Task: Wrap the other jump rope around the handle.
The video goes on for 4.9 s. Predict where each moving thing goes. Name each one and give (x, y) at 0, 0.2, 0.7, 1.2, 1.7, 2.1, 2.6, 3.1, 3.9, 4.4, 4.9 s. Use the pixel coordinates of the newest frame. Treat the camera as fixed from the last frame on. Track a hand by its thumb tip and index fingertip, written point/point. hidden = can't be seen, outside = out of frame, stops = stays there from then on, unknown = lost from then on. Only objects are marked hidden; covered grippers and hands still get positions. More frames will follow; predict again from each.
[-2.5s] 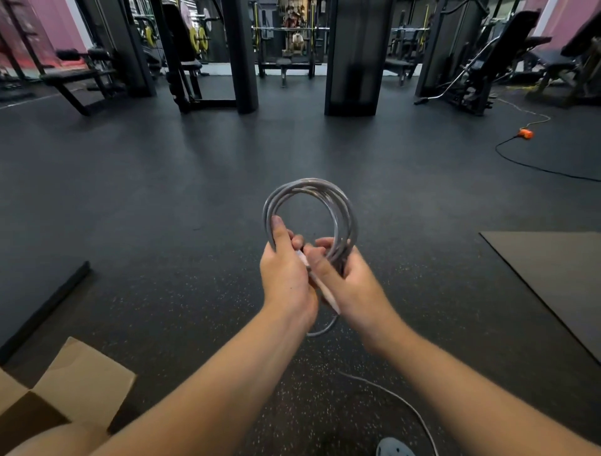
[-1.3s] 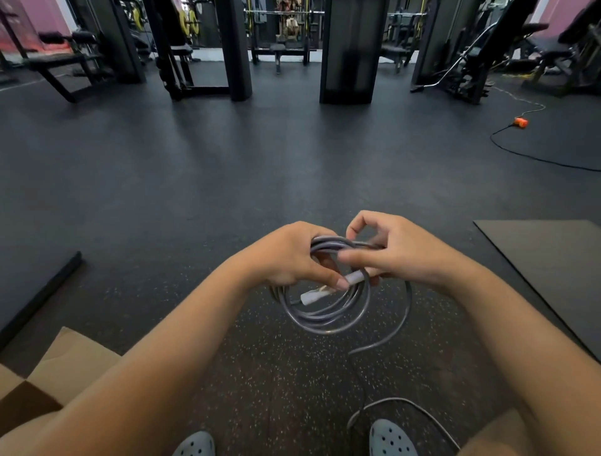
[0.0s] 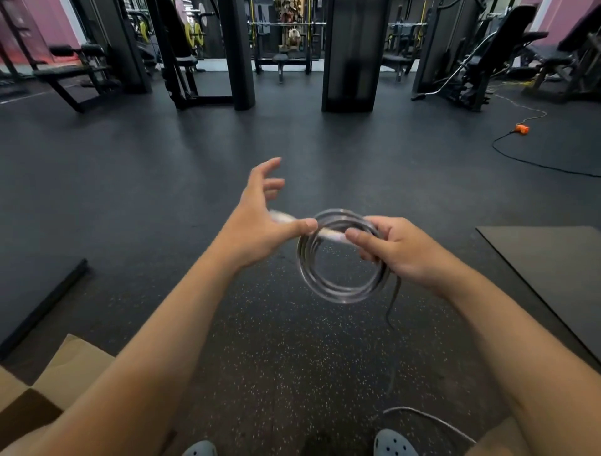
gray jump rope with white handle: (342, 255) (330, 302) (330, 271) (309, 191) (317, 198) (333, 236) (321, 298) (329, 227) (350, 258) (348, 298) (320, 207)
left hand: (317, 223)/(283, 164) (341, 296)/(338, 255) (339, 232)/(321, 253) (272, 176)/(287, 202) (307, 204)/(326, 229) (323, 223)/(299, 170) (349, 297)/(343, 279) (323, 200)/(320, 207) (322, 229)/(279, 167) (362, 275)/(356, 278) (298, 186)/(298, 203)
right hand: (346, 232)/(351, 247) (319, 271)/(325, 254) (368, 202)/(364, 244) (356, 202)/(325, 242) (321, 222)/(325, 230) (347, 253)/(359, 253) (339, 281)/(352, 247) (383, 190)/(350, 221) (351, 240)/(353, 251) (348, 227)/(339, 242) (388, 211)/(374, 242)

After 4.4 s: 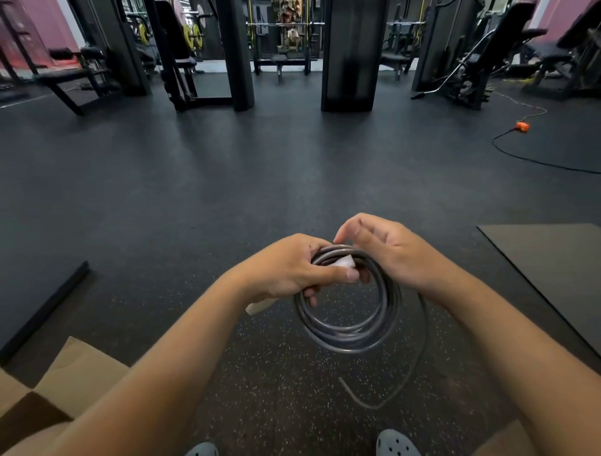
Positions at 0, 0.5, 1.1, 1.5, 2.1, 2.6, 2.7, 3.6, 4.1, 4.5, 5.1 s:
gray jump rope with white handle: (347, 298) (318, 206) (316, 208) (326, 213) (328, 291) (329, 292) (336, 274) (357, 272) (330, 256) (264, 244) outside
left hand: (360, 274)/(354, 278) (296, 186)/(296, 204) (296, 212)/(327, 224) (315, 209)/(299, 201) (355, 305)/(356, 266) (345, 286)/(342, 272) (345, 259)/(335, 253) (315, 230)/(281, 168) (334, 248)/(325, 240) (261, 227)/(255, 222) outside
right hand: (345, 226)/(337, 242) (386, 210)/(373, 241) (313, 238)/(316, 241) (339, 247)/(338, 247) (360, 288)/(361, 285) (374, 206)/(367, 237) (408, 181)/(383, 227) (350, 255)/(359, 267) (351, 230)/(348, 215) (285, 230)/(275, 207) outside

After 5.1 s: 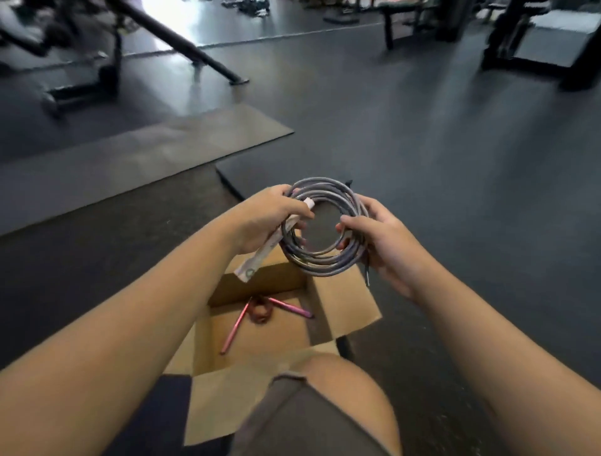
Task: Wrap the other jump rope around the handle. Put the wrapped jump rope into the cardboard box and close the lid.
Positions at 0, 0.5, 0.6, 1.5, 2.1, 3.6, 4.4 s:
gray jump rope with white handle: (323, 227) (257, 279) (255, 292) (255, 331) (247, 320) stops
left hand: (312, 219)/(311, 209) (258, 287)/(255, 276) (257, 300)/(253, 290) (254, 334)/(244, 316) (229, 297)/(220, 286) (238, 325)/(227, 300) (238, 324)/(228, 301)
right hand: (343, 221)/(342, 200) (279, 284)/(277, 273) (276, 299)/(273, 290) (270, 328)/(274, 320) (285, 275)/(288, 274) (279, 315)/(278, 292) (283, 317)/(281, 294)

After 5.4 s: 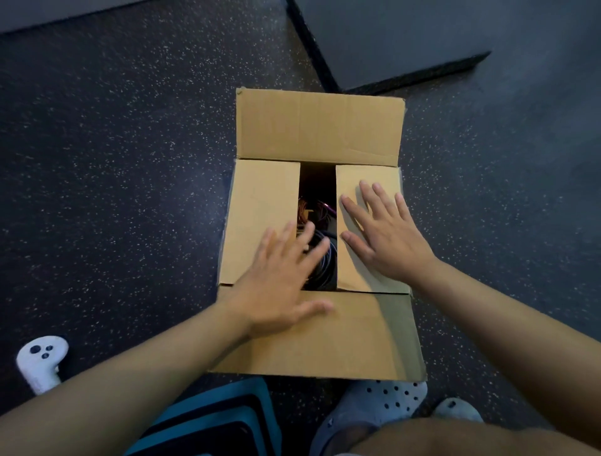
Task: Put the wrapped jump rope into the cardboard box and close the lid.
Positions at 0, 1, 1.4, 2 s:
left hand: (338, 300)/(327, 233) (327, 311)/(346, 208) (324, 240)/(312, 167) (313, 233)/(313, 194)
right hand: (345, 231)/(346, 195) (351, 134)/(366, 102) (341, 196)/(346, 187) (332, 233)/(328, 204)

